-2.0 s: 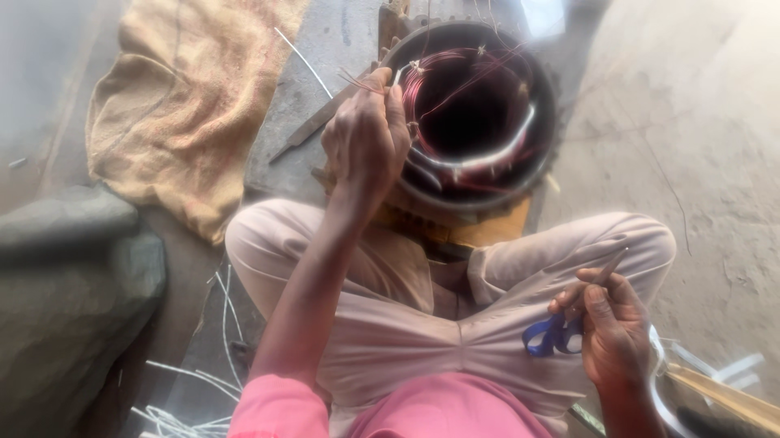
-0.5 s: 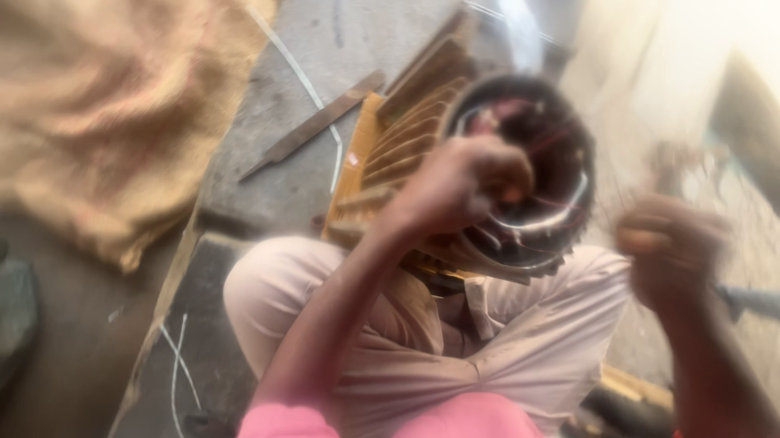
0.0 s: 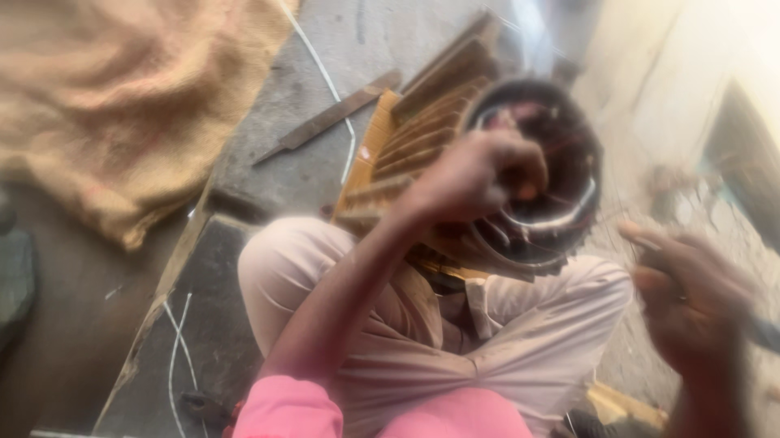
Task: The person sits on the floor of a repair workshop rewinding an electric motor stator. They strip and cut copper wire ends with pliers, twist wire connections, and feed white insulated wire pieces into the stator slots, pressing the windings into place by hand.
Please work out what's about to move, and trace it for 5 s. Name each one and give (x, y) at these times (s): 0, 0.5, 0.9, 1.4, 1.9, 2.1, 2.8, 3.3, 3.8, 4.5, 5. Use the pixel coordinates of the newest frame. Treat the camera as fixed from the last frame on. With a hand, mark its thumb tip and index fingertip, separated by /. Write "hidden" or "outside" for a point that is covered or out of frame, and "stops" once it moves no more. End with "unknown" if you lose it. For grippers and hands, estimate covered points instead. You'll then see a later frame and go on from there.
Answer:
blue-handled scissors: hidden (623, 313) (549, 269) (628, 285) (563, 206) (627, 245) (575, 193) (662, 170) (636, 157) (625, 161) (589, 184)
copper winding lead wire: (546, 197) (542, 188) (529, 190) (537, 178) (510, 156) (528, 176) (503, 169) (523, 181) (518, 189) (516, 193) (514, 177)
left hand: (522, 189)/(540, 192) (515, 182)/(523, 182) (508, 182)/(511, 184) (512, 178)/(522, 179) (500, 168)/(504, 172) (504, 171)/(514, 173) (485, 170)/(498, 170) (502, 175)/(515, 174) (494, 182)/(511, 181) (497, 184)/(512, 182) (488, 168)/(498, 177)
right hand: (628, 259)/(616, 250) (567, 254)/(579, 223) (548, 224)/(549, 193) (660, 207)/(664, 196) (521, 178)/(519, 185) (629, 172)/(596, 203) (515, 181)/(520, 187) (566, 216)/(579, 195) (532, 231)/(569, 211) (525, 220)/(555, 200) (559, 189)/(546, 206)

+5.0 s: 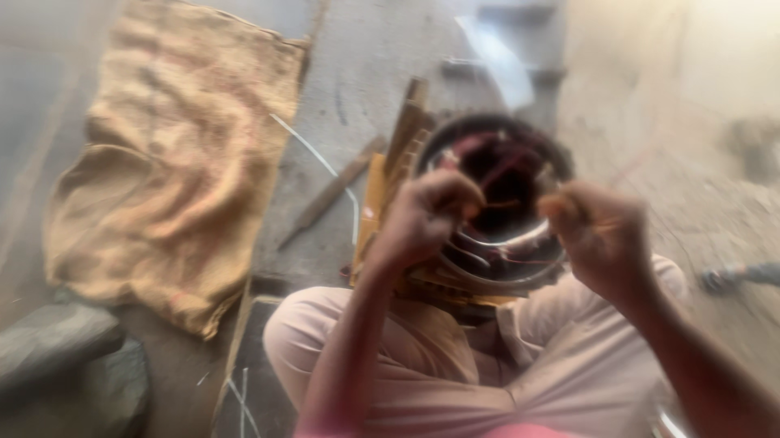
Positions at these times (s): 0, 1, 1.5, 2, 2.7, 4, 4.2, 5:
blue-handled scissors: (569, 190) (494, 263) (450, 252) (480, 229) hidden (600, 120) (588, 120) (537, 192)
copper winding lead wire: (492, 204) hidden hidden hidden (495, 182) (497, 177) (497, 184) (460, 175)
left hand: (466, 202)/(477, 208) (427, 214)/(436, 214) (405, 206)/(409, 203) unknown
right hand: (535, 204)/(536, 221) (476, 245)/(478, 232) (420, 229)/(427, 191) (443, 215)/(439, 194) (536, 171)/(535, 166) (546, 153)/(555, 157) (515, 154)/(527, 158) (486, 185)/(501, 207)

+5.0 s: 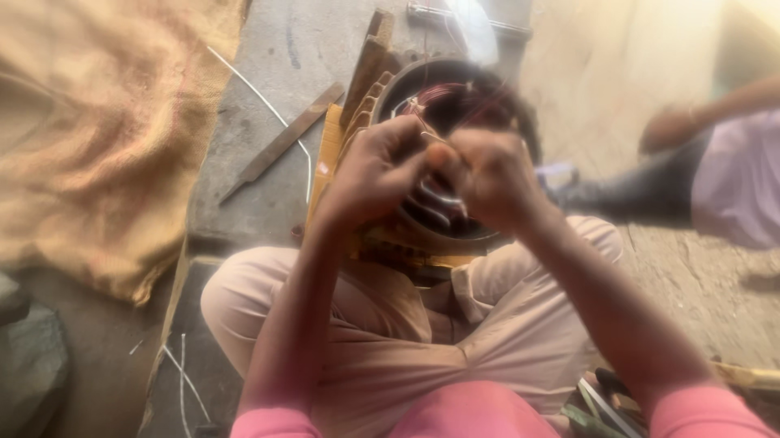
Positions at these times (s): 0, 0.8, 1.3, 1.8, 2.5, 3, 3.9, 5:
blue-handled scissors: (502, 161) (476, 234) (449, 245) (489, 202) (609, 147) (559, 100) (516, 179) (516, 156)
copper winding lead wire: (429, 139) (451, 153) (452, 156) (441, 145) (458, 153) (451, 157) (456, 146) (443, 140)
left hand: (429, 160)/(439, 158) (436, 154)/(443, 155) (440, 161)/(441, 162) (433, 152)/(440, 154) (435, 152)/(445, 155) (434, 159)/(445, 163) (446, 147)/(454, 151) (433, 159)/(451, 154)
right hand: (454, 151)/(466, 174) (466, 188)/(467, 143) (459, 188)/(459, 163) (453, 153)/(454, 145) (481, 160)/(501, 154) (461, 172)/(493, 141) (460, 205)/(447, 161) (467, 151)/(486, 163)

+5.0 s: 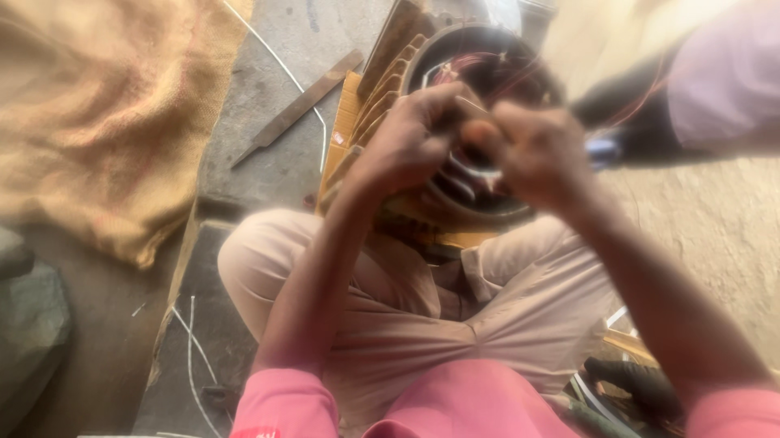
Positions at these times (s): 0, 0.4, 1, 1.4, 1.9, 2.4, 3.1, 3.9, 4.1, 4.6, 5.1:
blue-handled scissors: (542, 134) (575, 105) (615, 46) (624, 166) (595, 186) (596, 164) (561, 103) (522, 237) (505, 210) (514, 206) (597, 187)
copper winding lead wire: (470, 112) (475, 130) (497, 138) (477, 151) (474, 146) (474, 161) (458, 181) (470, 162) (453, 150) (470, 149) (482, 145)
left hand: (458, 132)/(478, 127) (472, 135)/(485, 131) (462, 135)/(480, 136) (450, 143)/(462, 147) (444, 145)/(453, 145) (448, 154)/(453, 153) (440, 166)/(444, 163) (449, 153)/(458, 152) (448, 153)/(452, 151) (445, 145)/(455, 145) (446, 142)/(457, 144)
right hand: (493, 126)/(509, 140) (506, 130)/(534, 127) (545, 137)/(556, 94) (529, 190)/(560, 190) (552, 138)/(537, 170) (511, 174)/(533, 185) (464, 170)/(523, 166) (489, 254)/(482, 213) (476, 200)/(469, 165) (497, 178)/(494, 157) (537, 126)/(527, 138)

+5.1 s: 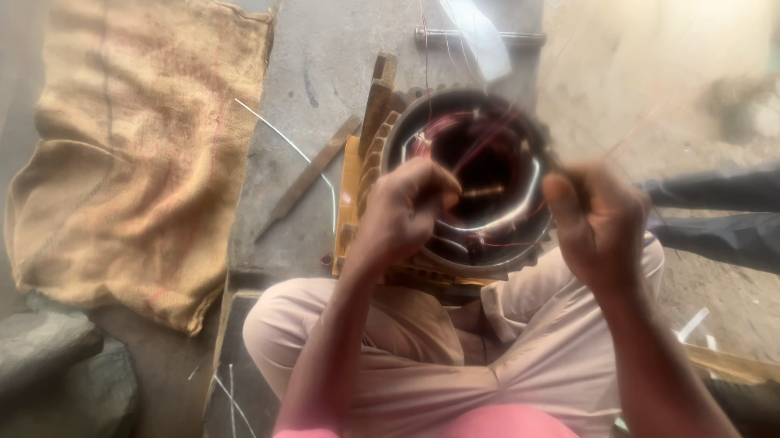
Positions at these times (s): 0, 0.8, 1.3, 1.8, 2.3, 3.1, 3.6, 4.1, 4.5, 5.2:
blue-handled scissors: (591, 225) (554, 224) (528, 222) (523, 193) (566, 153) (540, 202) (494, 270) (514, 254) (519, 223) (556, 123)
copper winding lead wire: (475, 192) (471, 180) (460, 188) (446, 185) (467, 196) (459, 179) (478, 191) (472, 193) (466, 187) (465, 191)
right hand: (519, 174)/(515, 183) (481, 222)/(505, 163) (476, 227)/(471, 174) (465, 201)/(490, 207) (474, 213)/(518, 193) (499, 218)/(482, 187) (489, 233)/(486, 187) (489, 216)/(479, 205) (490, 184)/(485, 200) (479, 188)/(504, 170)

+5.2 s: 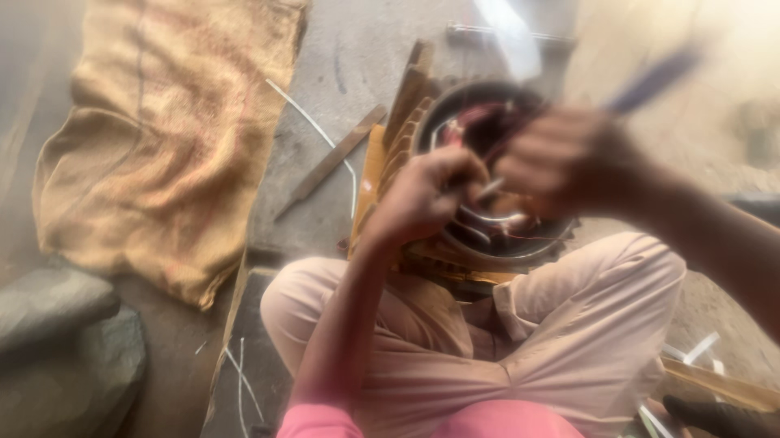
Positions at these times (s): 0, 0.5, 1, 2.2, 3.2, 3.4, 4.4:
blue-handled scissors: (591, 122) (613, 218) (580, 203) (670, 182) (564, 260) (538, 213) (570, 173)
copper winding lead wire: (490, 185) (504, 180) (499, 178) (511, 188) (506, 182) (478, 170) (485, 171)
right hand: (505, 182)/(533, 166) (534, 222)/(544, 176) (510, 209)/(504, 151) (583, 207)/(603, 193) (538, 218)/(531, 192) (498, 184)/(490, 171) (502, 165)/(488, 143)

